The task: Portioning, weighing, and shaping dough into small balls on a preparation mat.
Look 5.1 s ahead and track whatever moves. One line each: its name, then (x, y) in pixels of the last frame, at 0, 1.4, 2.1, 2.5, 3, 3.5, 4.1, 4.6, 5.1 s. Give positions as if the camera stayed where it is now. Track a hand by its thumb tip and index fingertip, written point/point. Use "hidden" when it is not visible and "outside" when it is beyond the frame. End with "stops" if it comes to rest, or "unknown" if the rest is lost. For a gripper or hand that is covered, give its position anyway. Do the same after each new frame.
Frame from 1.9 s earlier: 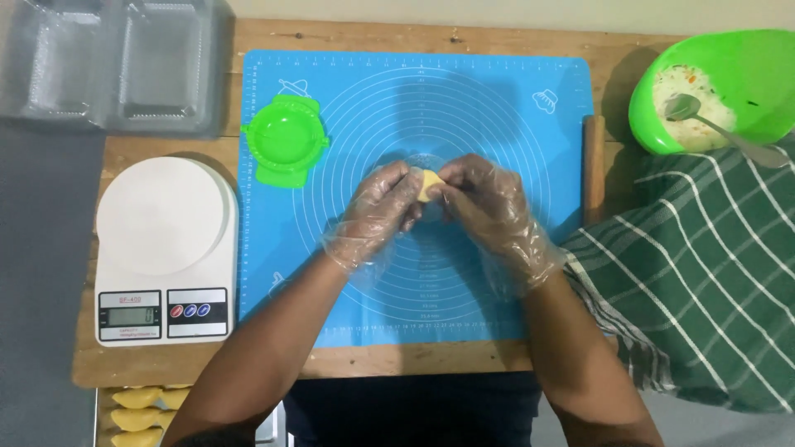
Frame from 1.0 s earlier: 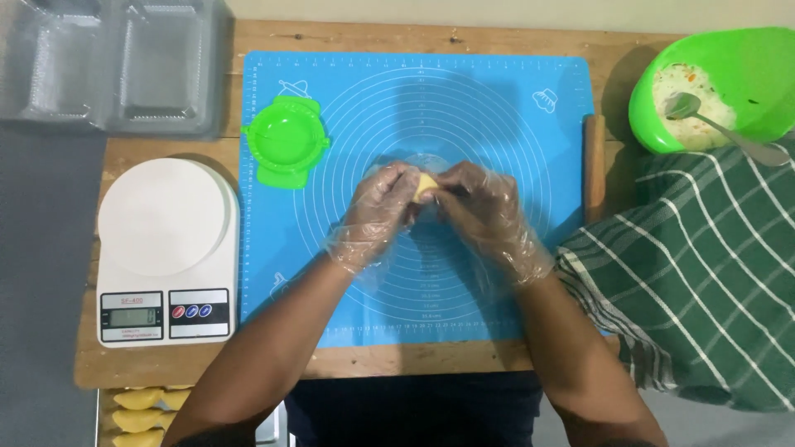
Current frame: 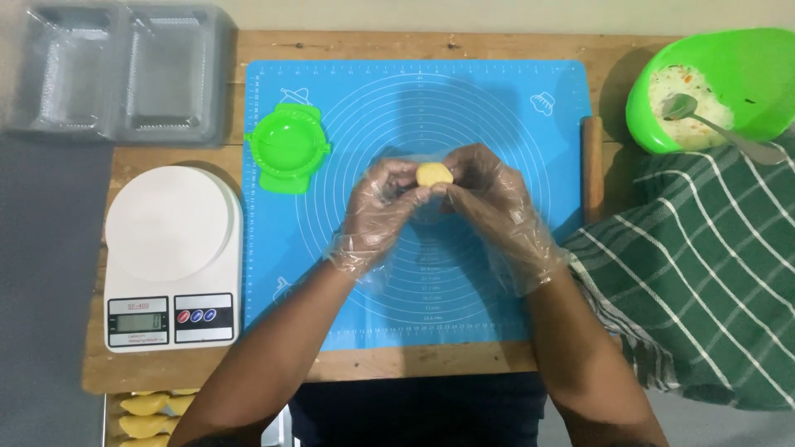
left hand: (440, 186)/(424, 156) (447, 198)/(433, 170) (431, 180)/(423, 157) (447, 187)/(425, 154) (431, 181)/(418, 156) (443, 191)/(421, 160) (446, 194)/(425, 158) (448, 196)/(431, 161) (441, 185)/(430, 163)
right hand: (424, 188)/(438, 162) (430, 176)/(438, 173) (433, 178)/(436, 173) (432, 176)/(436, 169) (437, 174)/(441, 168) (424, 179)/(432, 167) (437, 177)/(442, 168) (438, 172)/(446, 168) (431, 185)/(438, 175)

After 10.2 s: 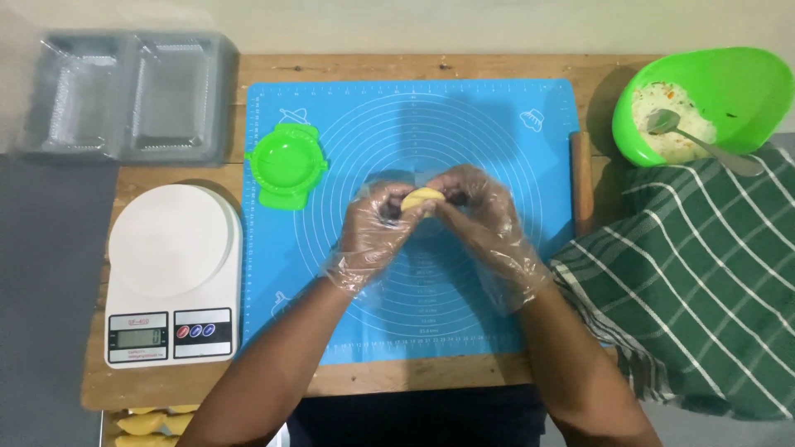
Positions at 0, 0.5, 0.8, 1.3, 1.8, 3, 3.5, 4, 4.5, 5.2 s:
right hand: (414, 199)/(421, 181) (419, 192)/(425, 185) (416, 201)/(422, 191) (420, 191)/(423, 184) (428, 188)/(429, 186) (422, 191)/(425, 182) stops

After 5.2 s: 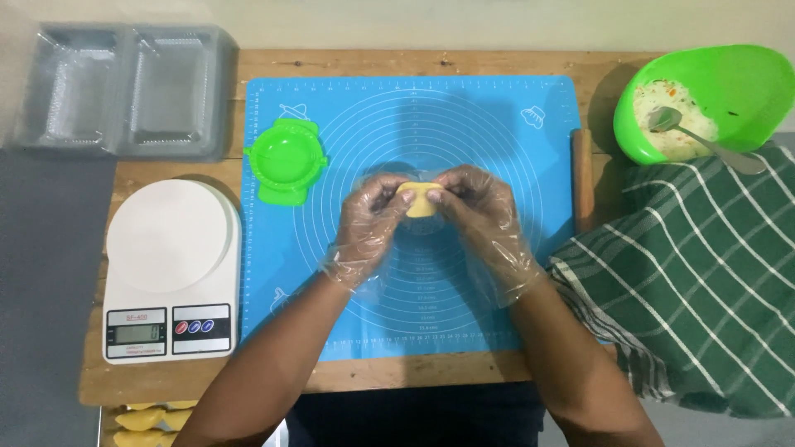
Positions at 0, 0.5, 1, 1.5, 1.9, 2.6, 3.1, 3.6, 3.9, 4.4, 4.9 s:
left hand: (419, 192)/(413, 179) (421, 190)/(414, 174) (429, 196)/(417, 177) (418, 184)/(403, 169) (424, 196)/(409, 177) (422, 190)/(405, 163) (425, 197)/(411, 176) (417, 187)/(409, 179) (427, 197)/(414, 179) stops

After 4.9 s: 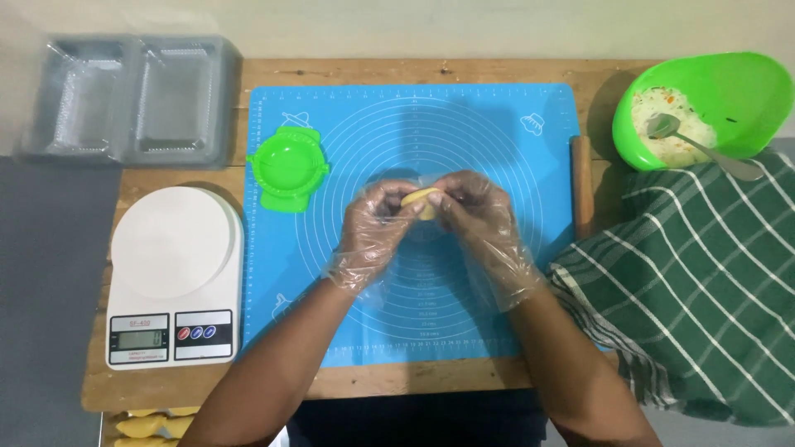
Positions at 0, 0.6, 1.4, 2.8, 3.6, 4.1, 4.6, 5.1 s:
right hand: (427, 192)/(430, 187) (427, 199)/(432, 188) (430, 197)/(434, 192) (416, 205)/(422, 187) (422, 198)/(429, 191) (424, 197)/(432, 192) (420, 199)/(424, 188) (418, 202)/(424, 192)

